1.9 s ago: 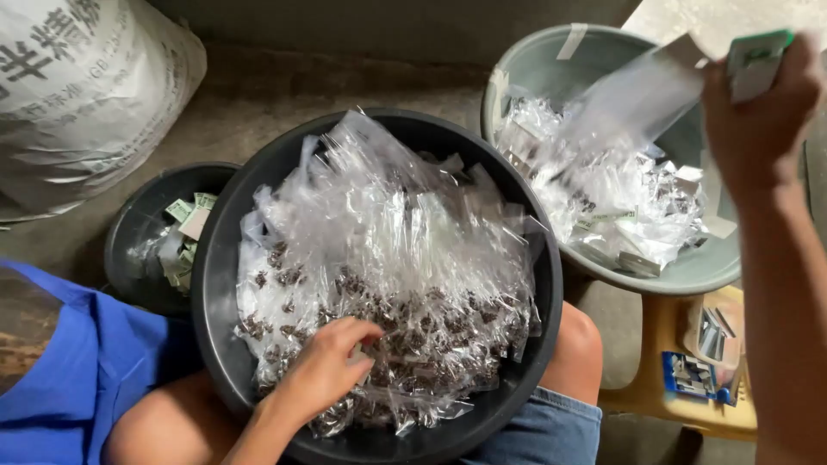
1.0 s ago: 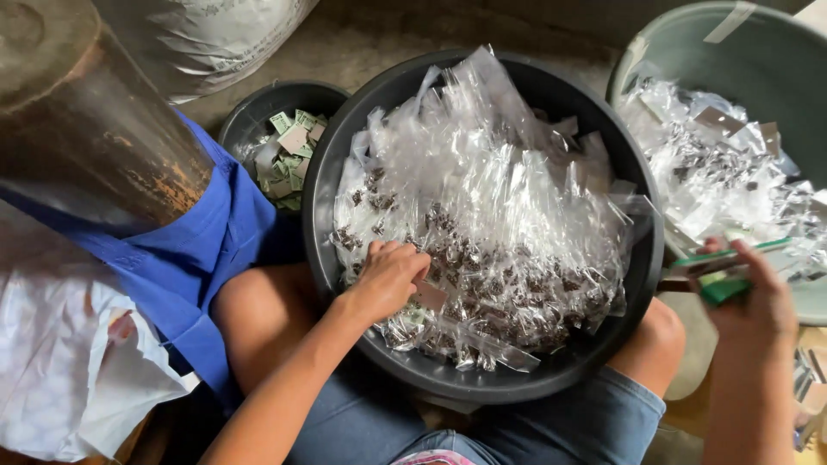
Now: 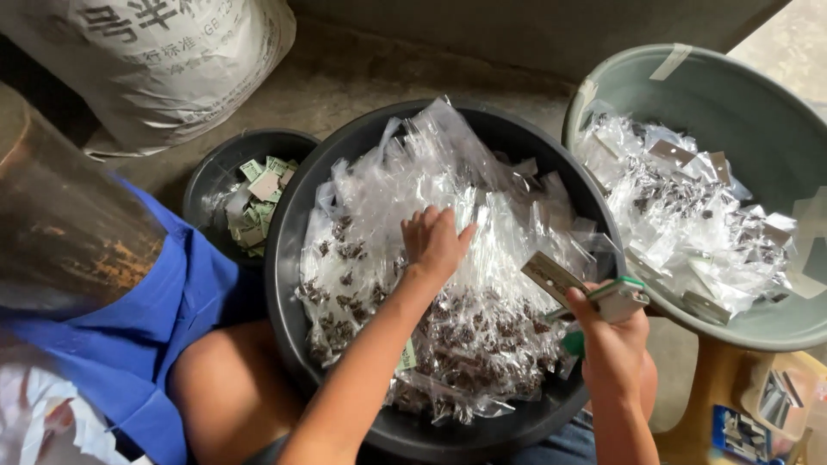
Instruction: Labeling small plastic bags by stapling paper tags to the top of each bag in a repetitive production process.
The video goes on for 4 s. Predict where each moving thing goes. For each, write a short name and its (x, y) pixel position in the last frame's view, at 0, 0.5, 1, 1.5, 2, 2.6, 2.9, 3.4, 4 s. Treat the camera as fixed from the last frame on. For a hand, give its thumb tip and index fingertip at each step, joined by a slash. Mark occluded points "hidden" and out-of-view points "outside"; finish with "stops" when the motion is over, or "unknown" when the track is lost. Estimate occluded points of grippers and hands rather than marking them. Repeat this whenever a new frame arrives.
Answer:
green and white stapler: (605, 305) (583, 288) (602, 295) (586, 274) (543, 256) (611, 293) (658, 304) (524, 264) (598, 283)
folded paper tag: (553, 276) (519, 270) (495, 280) (497, 287) (493, 297) (552, 279) (597, 283) (482, 264) (519, 290)
bunch of small filled clear bags: (481, 252) (481, 225) (504, 311) (491, 342) (495, 347) (515, 307) (552, 274) (481, 293) (498, 328)
left hand: (474, 230)/(454, 231) (472, 210)/(467, 220) (513, 306)/(499, 235) (499, 303)/(498, 271) (503, 314)/(494, 306) (490, 227)/(496, 232) (430, 210)/(435, 229) (472, 257)/(462, 256) (502, 306)/(522, 302)
right hand: (572, 282)/(586, 282) (528, 282)/(550, 280) (527, 289)/(567, 277) (632, 238)/(598, 233) (537, 233)/(528, 258) (573, 294)/(581, 288) (617, 295)/(635, 296) (492, 269)/(523, 261) (533, 290)/(562, 277)

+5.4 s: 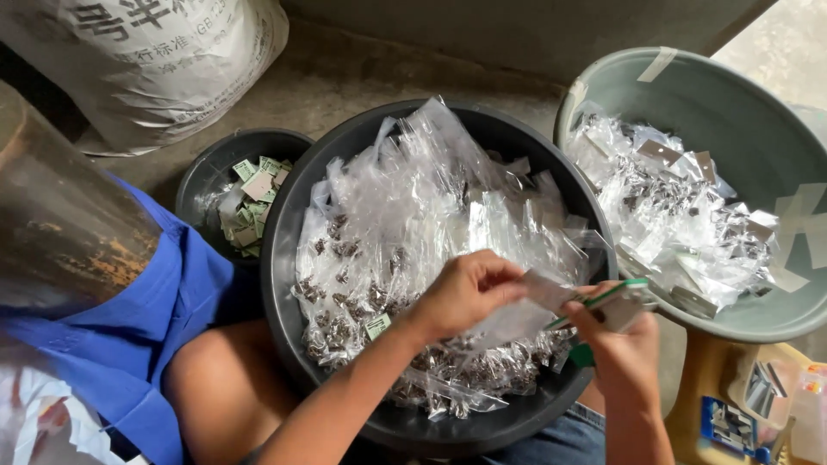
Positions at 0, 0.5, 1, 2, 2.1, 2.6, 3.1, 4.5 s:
green and white stapler: (607, 307) (729, 339) (571, 266) (585, 274) (605, 272) (532, 231) (530, 244) (494, 378)
folded paper tag: (548, 291) (646, 288) (516, 250) (479, 264) (481, 260) (473, 270) (480, 296) (476, 268)
bunch of small filled clear bags: (514, 323) (607, 295) (507, 290) (478, 317) (474, 315) (478, 318) (492, 337) (455, 326)
left hand: (522, 293)/(523, 294) (468, 237)/(462, 246) (503, 252)/(495, 253) (488, 283)/(491, 253) (488, 277)/(488, 259) (484, 286)/(479, 280) (502, 308)/(494, 302) (497, 265)/(466, 299)
right hand: (569, 310)/(583, 307) (675, 315)/(709, 318) (523, 258)/(543, 256) (544, 251)/(563, 256) (596, 247)/(597, 241) (520, 208)/(524, 229) (522, 218)/(522, 245) (496, 380)/(466, 378)

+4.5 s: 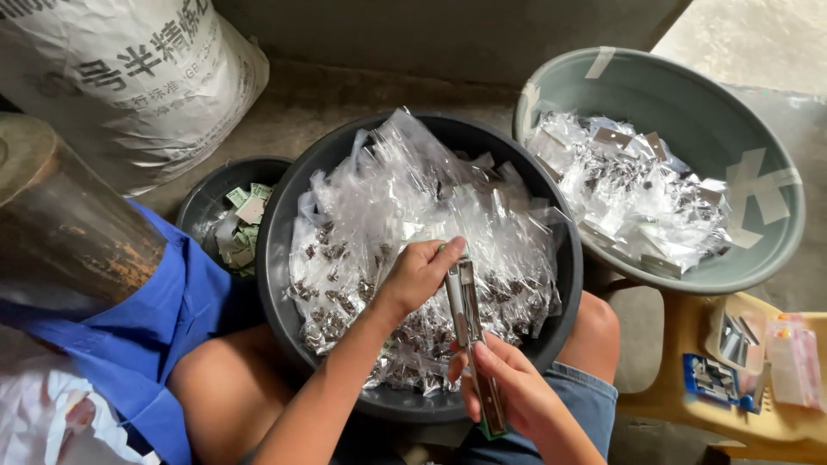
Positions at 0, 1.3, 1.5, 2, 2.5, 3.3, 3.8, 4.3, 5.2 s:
green and white stapler: (474, 342) (383, 290) (384, 290) (395, 293) (401, 299) (456, 319) (473, 378) (467, 375) (458, 380)
folded paper tag: (448, 249) (426, 229) stops
bunch of small filled clear bags: (437, 304) (432, 279) stops
strip of staples: hidden hidden hidden hidden (725, 322) (699, 313) (530, 333) (508, 347) (500, 342)
left hand: (463, 241)/(440, 274) (370, 286)/(386, 301) (373, 285)/(391, 313) (386, 286)/(403, 316) (393, 289)/(407, 315) (491, 294)/(483, 298) (499, 370)/(515, 316) (493, 370)/(517, 317) (486, 370)/(509, 314)
right hand: (477, 345)/(451, 350) (737, 350)/(730, 347) (715, 341)/(726, 347) (712, 345)/(729, 345) (719, 335)/(725, 336) (708, 321)/(710, 316) (546, 345)/(539, 348) (538, 340)/(531, 341) (526, 339)/(516, 328)

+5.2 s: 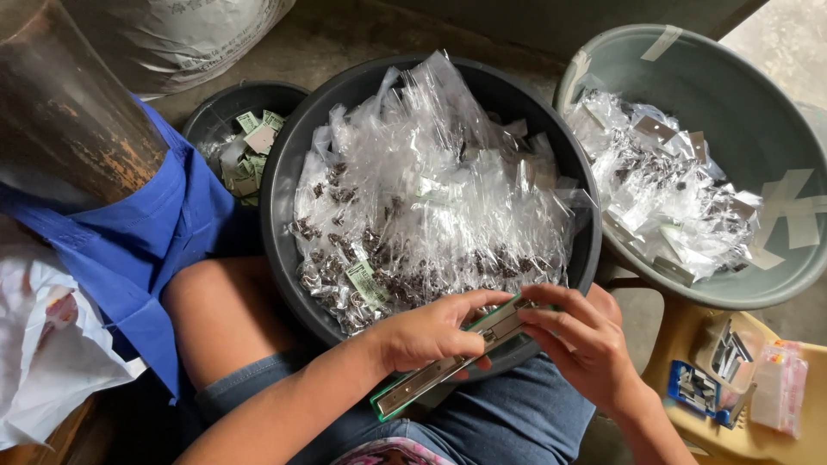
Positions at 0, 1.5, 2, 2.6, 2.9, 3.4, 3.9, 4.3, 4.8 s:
green and white stapler: (450, 355) (567, 238) (569, 212) (569, 235) (611, 220) (544, 181) (516, 188) (526, 196) (511, 210)
folded paper tag: (442, 191) (468, 188) (491, 194) (472, 223) (482, 217) (478, 219) (469, 228) (474, 231) (466, 247)
bunch of small filled clear bags: (439, 243) (459, 243) (484, 238) (481, 259) (469, 267) (471, 264) (476, 273) (480, 277) (479, 290)
left hand: (481, 351)/(514, 298) (480, 195)/(479, 181) (512, 213)/(521, 175) (491, 248)/(510, 231) (479, 231)/(490, 204) (472, 235)/(465, 223) (477, 242)/(475, 235) (484, 247)/(482, 237) (501, 272)/(487, 251)
right hand: (530, 328)/(521, 315) (546, 227)/(558, 215) (515, 222)/(538, 206) (504, 233)/(538, 226) (608, 191)/(602, 187) (542, 145)/(535, 177) (503, 151)/(506, 189) (512, 163)/(516, 195) (498, 175)/(508, 206)

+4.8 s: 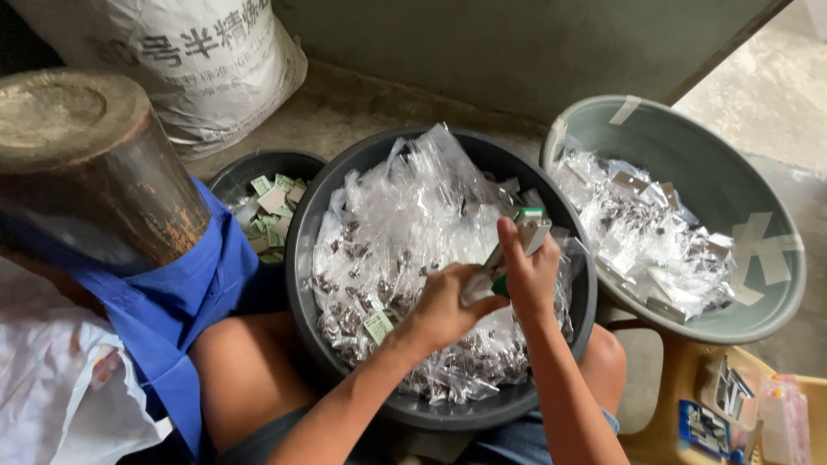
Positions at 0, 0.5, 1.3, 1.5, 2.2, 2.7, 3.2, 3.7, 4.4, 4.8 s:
green and white stapler: (513, 252) (533, 247) (505, 288) (509, 281) (544, 272) (638, 208) (639, 198) (629, 244) (568, 292) (571, 277)
folded paper tag: (477, 285) (484, 275) (472, 253) (469, 259) (477, 263) (591, 210) hidden hidden hidden hidden
bunch of small filled clear bags: (488, 327) (481, 315) (471, 308) (472, 308) (482, 298) (543, 258) (627, 215) hidden hidden hidden
green printed paper tag: (379, 327) (379, 327) (379, 327) (379, 327) (379, 327) (379, 327) (389, 313) (414, 293) (521, 280) (524, 251)
bunch of small filled clear bags: hidden hidden hidden hidden hidden hidden hidden hidden (423, 227) (432, 209)
left hand: (509, 307)/(494, 289) (477, 286)/(478, 274) (495, 288)/(465, 247) (455, 279)/(454, 259) (481, 280)/(493, 241) (476, 321)/(483, 313) (369, 310)/(383, 292) (408, 298)/(417, 297) (432, 230)/(412, 241) (434, 189)/(429, 192)
right hand: (500, 221)/(509, 248) (540, 216)/(532, 237) (481, 281)/(497, 276) (493, 278)/(507, 269) (511, 273)/(521, 273) (620, 213)/(624, 207) (642, 203)/(643, 193) (605, 244)/(610, 245) (541, 296)/(549, 289) (544, 275)/(553, 269)

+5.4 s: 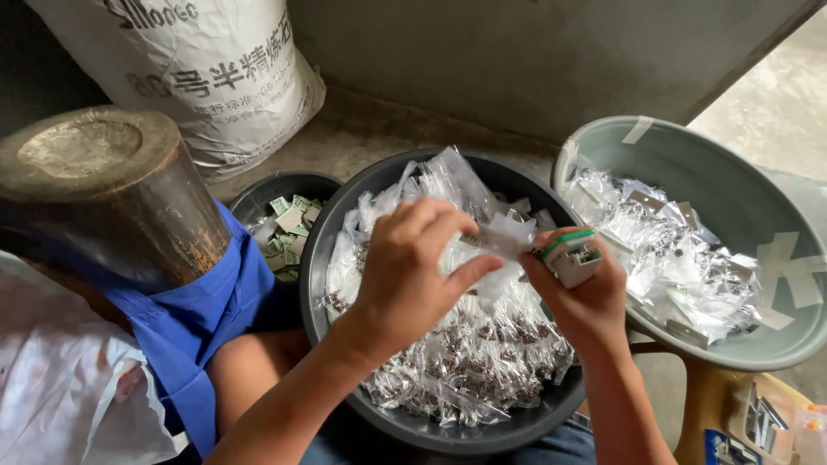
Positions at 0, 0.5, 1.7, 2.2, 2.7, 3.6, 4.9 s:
green and white stapler: (569, 256) (570, 277) (559, 265) (589, 292) (580, 272) (590, 273) (539, 242)
green printed paper tag: (501, 240) (506, 274) (474, 268) (539, 269) (520, 240) (512, 246) (493, 278)
bunch of small filled clear bags: (491, 271) (478, 307) (470, 311) (504, 299) (502, 277) (496, 278) (499, 324)
left hand: (496, 262)/(474, 233) (512, 313)/(524, 276) (481, 291)/(472, 280) (443, 173)/(422, 180) (472, 160)/(466, 163) (492, 239)/(485, 234) (500, 294)/(498, 287)
right hand: (521, 257)/(544, 245) (517, 287)/(533, 270) (528, 255)/(535, 258) (560, 290)/(574, 290) (546, 265)/(557, 262) (538, 268)/(562, 266) (523, 224)/(525, 248)

